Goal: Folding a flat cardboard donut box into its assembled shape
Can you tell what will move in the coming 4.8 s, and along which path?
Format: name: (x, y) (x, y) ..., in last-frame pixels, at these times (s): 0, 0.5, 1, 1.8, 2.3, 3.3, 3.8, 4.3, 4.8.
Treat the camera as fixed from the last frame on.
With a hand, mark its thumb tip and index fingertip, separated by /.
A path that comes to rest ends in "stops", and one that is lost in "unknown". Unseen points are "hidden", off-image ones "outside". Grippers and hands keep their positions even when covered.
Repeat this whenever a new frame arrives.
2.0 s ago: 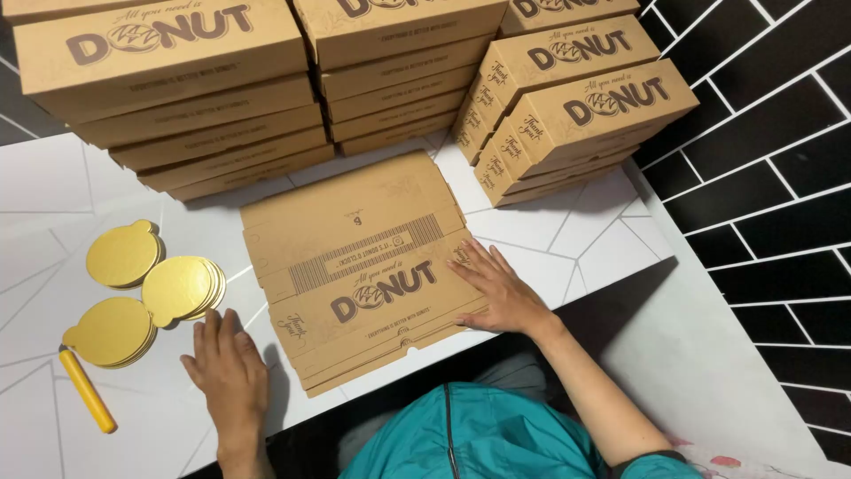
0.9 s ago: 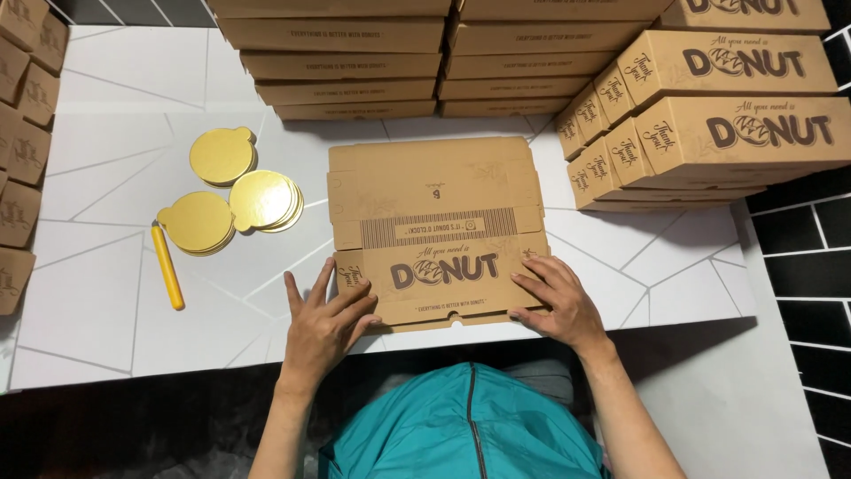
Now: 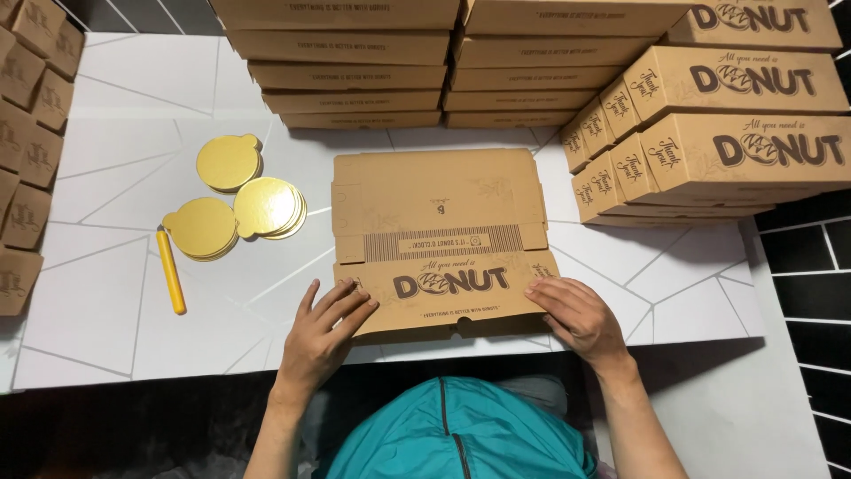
flat cardboard donut box blank: (441, 239) (447, 243) (451, 220) (448, 239) (445, 246) stops
left hand: (363, 317)/(378, 301) (341, 290)/(345, 278) (346, 144)/(343, 125) (429, 215)/(416, 179) (428, 215)/(407, 184) (386, 198)/(373, 164) (420, 206)/(425, 166) (387, 200)/(370, 166) (368, 203)/(366, 167)
right hand: (537, 312)/(526, 293) (620, 278)/(609, 263) (546, 136)/(547, 123) (445, 174)/(438, 141) (431, 177)/(424, 157) (474, 188)/(488, 162) (429, 208)/(427, 169) (485, 190)/(508, 160) (482, 198)/(486, 162)

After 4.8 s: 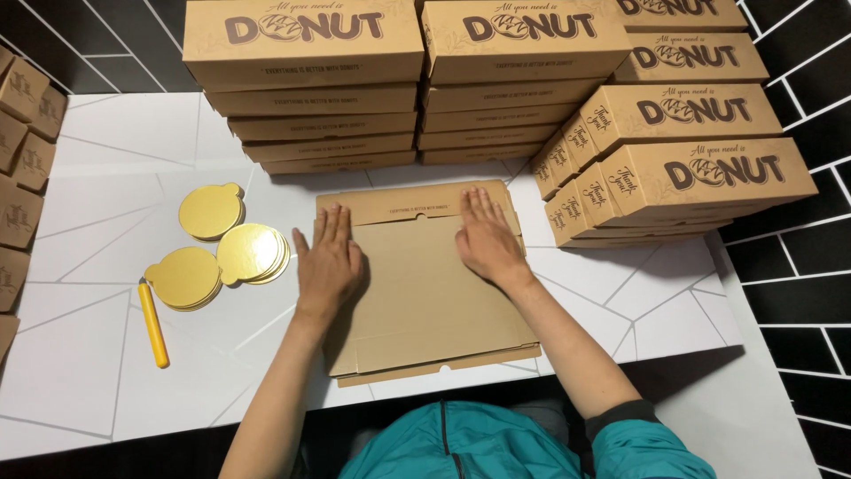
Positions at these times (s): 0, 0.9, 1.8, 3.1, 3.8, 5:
flat cardboard donut box blank: (423, 277) (426, 280) (424, 301) (423, 301) (423, 301) (422, 276)
left hand: (350, 245)/(347, 209) (422, 306)/(418, 269) (443, 346)/(419, 350) (401, 289)/(403, 252) (390, 290)/(391, 252) (418, 367)/(413, 323)
right hand: (460, 233)/(462, 197) (428, 233)/(427, 201) (436, 318)/(429, 284) (437, 281)/(436, 245) (440, 279)/(440, 245) (506, 222)/(522, 190)

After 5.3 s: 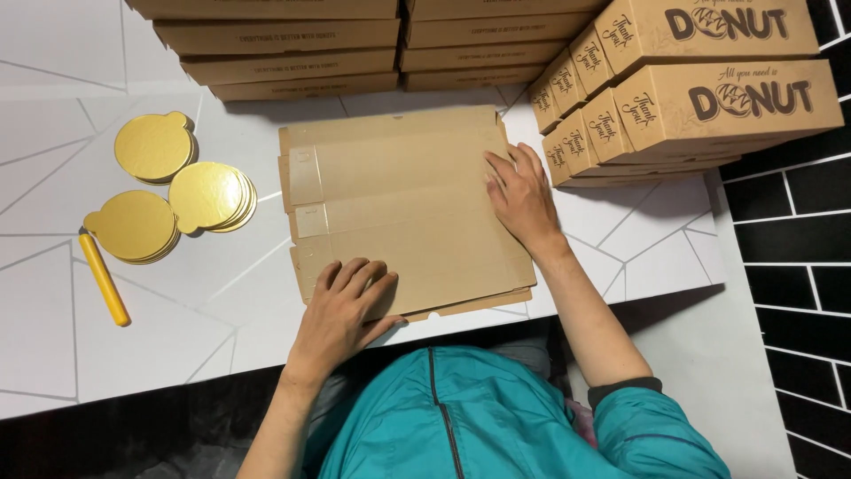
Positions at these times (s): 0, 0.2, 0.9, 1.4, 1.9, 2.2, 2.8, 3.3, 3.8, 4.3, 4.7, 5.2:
flat cardboard donut box blank: (406, 213) (400, 207) (400, 194) (403, 189) (403, 190) (407, 192) (407, 189) (402, 187) (405, 192) (408, 203) (408, 188) (402, 179)
left hand: (401, 317)/(396, 276) (401, 311)/(396, 274) (374, 268)/(380, 255) (415, 302)/(412, 257) (349, 311)/(334, 266) (423, 304)/(415, 256) (389, 301)/(365, 256) (343, 305)/(328, 260) (353, 306)/(331, 231) (329, 279)/(340, 248) (326, 248)/(308, 237) (339, 204)/(276, 171)
right hand: (488, 179)/(487, 157) (460, 264)/(461, 219) (462, 262)/(463, 254) (409, 318)/(409, 256) (482, 283)/(497, 243) (422, 306)/(427, 250) (453, 280)/(477, 236) (497, 273)/(504, 231) (510, 258)/(509, 241) (516, 272)/(527, 251) (504, 217)/(514, 202) (496, 195)/(507, 168)

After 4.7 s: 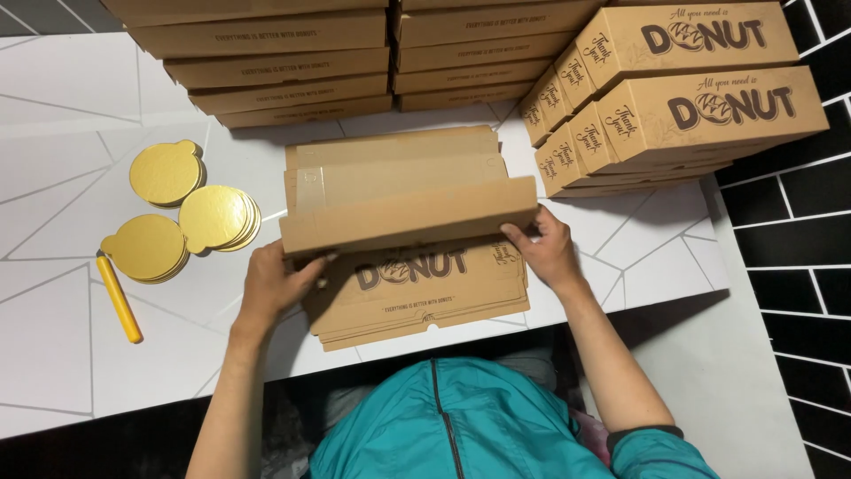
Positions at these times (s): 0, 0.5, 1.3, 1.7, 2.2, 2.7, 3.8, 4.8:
flat cardboard donut box blank: (407, 206) (400, 199) (403, 196) (401, 197) (401, 196) (402, 195) (403, 199) (410, 240)
left hand: (329, 267)/(312, 257) (340, 224)/(280, 196) (337, 277)/(326, 240) (409, 273)/(407, 232) (342, 277)/(324, 236) (376, 272)/(372, 229) (324, 255)/(294, 237) (330, 261)/(343, 238)
right hand: (502, 231)/(511, 217) (493, 211)/(503, 184) (464, 249)/(464, 207) (434, 257)/(434, 212) (480, 250)/(495, 208) (444, 264)/(442, 219) (507, 229)/(525, 200) (524, 221)/(513, 203)

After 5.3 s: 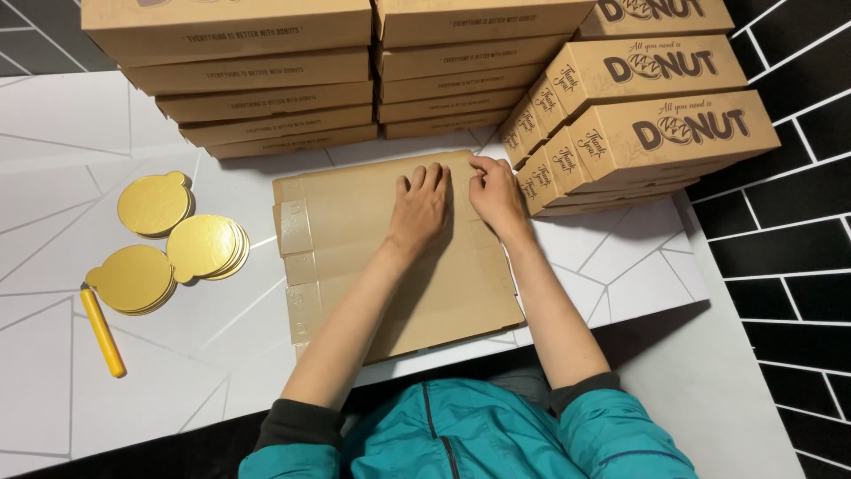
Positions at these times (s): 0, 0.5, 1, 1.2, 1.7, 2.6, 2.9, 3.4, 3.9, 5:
left hand: (445, 204)/(445, 169) (449, 201)/(442, 164) (442, 199)/(441, 163) (446, 195)/(442, 167) (447, 195)/(441, 165) (446, 205)/(436, 167) (446, 204)/(454, 187) (453, 222)/(453, 186) (443, 219)/(446, 196) (447, 213)/(450, 183)
right hand: (476, 181)/(471, 162) (482, 181)/(475, 160) (455, 190)/(442, 171) (445, 188)/(448, 160) (449, 187)/(451, 162) (467, 198)/(459, 177) (484, 205)/(487, 183) (484, 205)/(485, 181) (451, 212)/(442, 202) (474, 212)/(457, 194)

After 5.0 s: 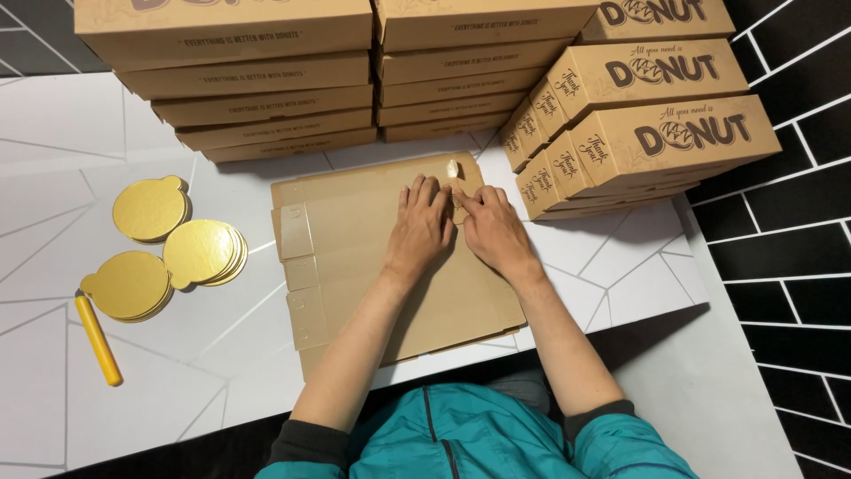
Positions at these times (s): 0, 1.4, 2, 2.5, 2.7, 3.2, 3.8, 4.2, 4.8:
left hand: (447, 218)/(450, 188) (453, 221)/(463, 214) (453, 254)/(457, 201) (456, 256)/(456, 237) (459, 258)/(456, 240) (457, 255)/(455, 241) (456, 257)/(456, 238) (456, 252)/(454, 233) (474, 291)/(461, 257)
right hand: (474, 218)/(457, 199) (505, 255)/(499, 232) (470, 267)/(463, 240) (475, 259)/(465, 225) (469, 269)/(465, 234) (474, 259)/(470, 229) (480, 255)/(467, 232) (492, 268)/(481, 245) (506, 268)/(504, 244)

